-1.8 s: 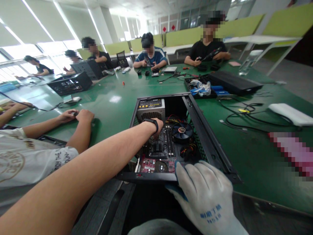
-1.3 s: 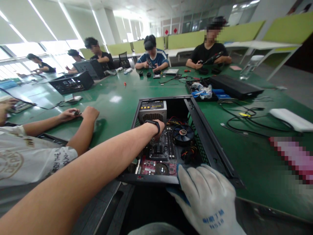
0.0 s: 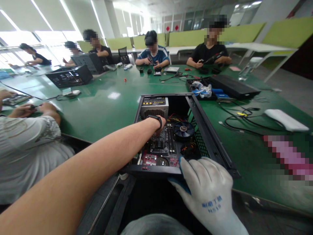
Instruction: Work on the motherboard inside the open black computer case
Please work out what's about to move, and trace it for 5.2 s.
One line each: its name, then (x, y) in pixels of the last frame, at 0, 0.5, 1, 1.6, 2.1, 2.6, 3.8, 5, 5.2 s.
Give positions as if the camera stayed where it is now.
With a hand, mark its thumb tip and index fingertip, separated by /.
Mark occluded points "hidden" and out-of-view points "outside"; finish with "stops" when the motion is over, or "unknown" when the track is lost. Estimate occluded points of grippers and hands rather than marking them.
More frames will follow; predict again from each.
open black computer case: (176, 136) (176, 136) (175, 136) (174, 136) (176, 136) (172, 130) (164, 86) (174, 135) (177, 138)
left hand: (157, 140)/(160, 130) (159, 141)/(160, 130) (161, 141)/(160, 130) (161, 139)/(160, 131) (161, 139)/(160, 132) (172, 112)/(167, 116) (145, 105)/(148, 111) (164, 134)/(163, 126) (160, 138)/(161, 131)
right hand: (176, 175)/(180, 161) (176, 175)/(180, 161) (175, 175)/(180, 162) (175, 176)/(180, 161) (175, 176)/(180, 160) (173, 161)/(180, 153) (167, 91)/(170, 86) (176, 170)/(182, 163) (178, 179)/(183, 171)

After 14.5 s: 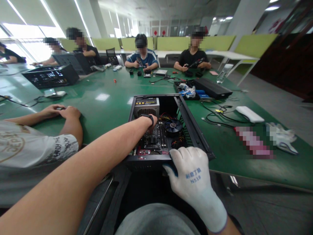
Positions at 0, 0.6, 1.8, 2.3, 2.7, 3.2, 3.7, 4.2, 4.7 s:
open black computer case: (166, 129) (165, 130) (157, 90) (157, 93) (161, 110) (165, 130) (166, 130) (167, 131) (169, 130)
left hand: (150, 135)/(152, 127) (151, 137)/(152, 130) (140, 93)/(141, 97) (139, 91)/(138, 94) (154, 107)/(152, 105) (152, 131)/(153, 125) (148, 136)/(152, 127) stops
right hand: (167, 164)/(172, 158) (166, 165)/(172, 158) (159, 96)/(162, 91) (159, 100)/(162, 95) (162, 124)/(168, 118) (170, 160)/(174, 154) (170, 165)/(174, 158) (171, 165)/(173, 156) (173, 165)/(171, 152)

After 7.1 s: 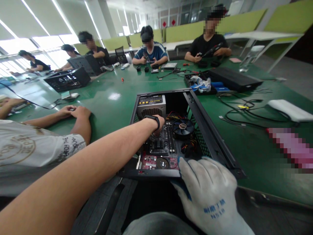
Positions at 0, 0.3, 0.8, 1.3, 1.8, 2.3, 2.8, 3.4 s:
open black computer case: (176, 134) (176, 136) (176, 135) (176, 136) (176, 136) (175, 135) (173, 136) (164, 93)
small memory stick: hidden hidden hidden hidden hidden hidden (169, 126) (158, 91)
left hand: (156, 138)/(158, 128) (156, 138)/(158, 129) (157, 140)/(158, 128) (155, 138)/(159, 128) (155, 139)/(158, 128) (157, 139)/(158, 133) (166, 130)/(163, 123) (151, 89)/(151, 86)
right hand: (179, 179)/(179, 162) (177, 178)/(178, 161) (179, 179)/(179, 161) (180, 179)/(179, 162) (180, 178)/(179, 162) (180, 178)/(179, 162) (174, 174)/(180, 166) (163, 100)/(171, 95)

